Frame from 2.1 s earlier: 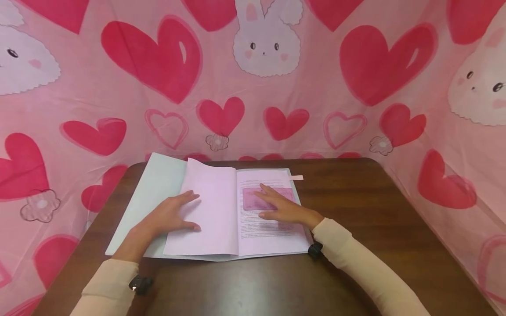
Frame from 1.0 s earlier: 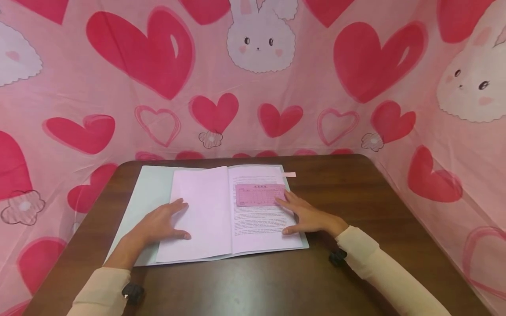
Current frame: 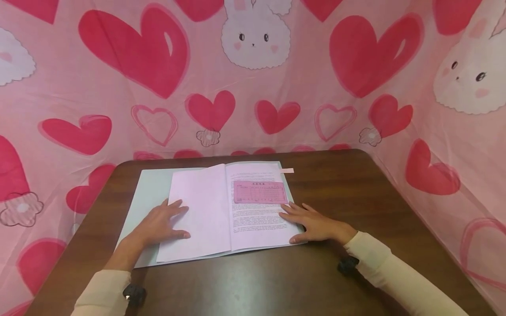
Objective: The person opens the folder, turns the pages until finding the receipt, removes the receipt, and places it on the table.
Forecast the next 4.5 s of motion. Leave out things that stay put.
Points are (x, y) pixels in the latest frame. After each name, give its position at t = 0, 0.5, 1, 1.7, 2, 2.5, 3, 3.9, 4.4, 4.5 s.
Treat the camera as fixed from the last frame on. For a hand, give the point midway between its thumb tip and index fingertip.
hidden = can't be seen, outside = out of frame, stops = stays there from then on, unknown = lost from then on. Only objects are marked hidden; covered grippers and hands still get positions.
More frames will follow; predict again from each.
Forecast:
left hand: (187, 221) (185, 223) (192, 225) (193, 230) (197, 235) (204, 235) (214, 234) (232, 233) (229, 236) (229, 236)

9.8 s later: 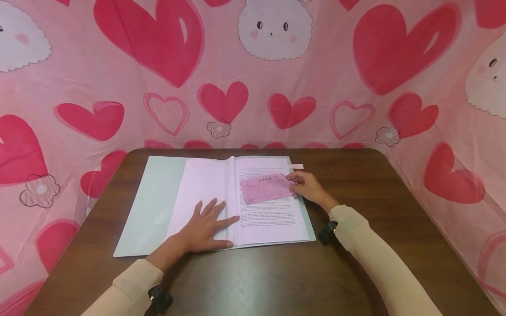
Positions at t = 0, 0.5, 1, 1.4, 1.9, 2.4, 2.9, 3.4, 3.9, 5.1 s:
pink paper receipt: (267, 188) (268, 186) (270, 184) (273, 184) (280, 184) (285, 183) (289, 184) (294, 185) (300, 185) (319, 185)
right hand: (288, 184) (289, 183) (290, 183) (293, 183) (300, 183) (306, 183) (309, 184) (315, 183) (321, 183) (340, 182)

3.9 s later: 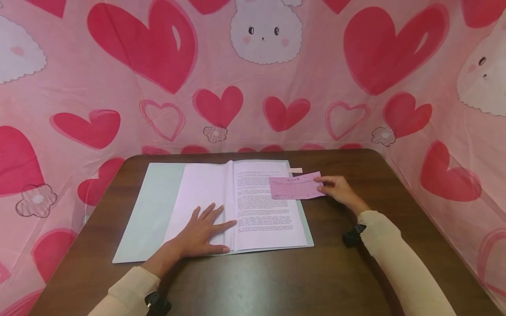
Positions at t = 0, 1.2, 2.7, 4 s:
pink paper receipt: (296, 187) (316, 186) (326, 186) (327, 186)
right hand: (318, 185) (337, 183) (348, 183) (352, 183)

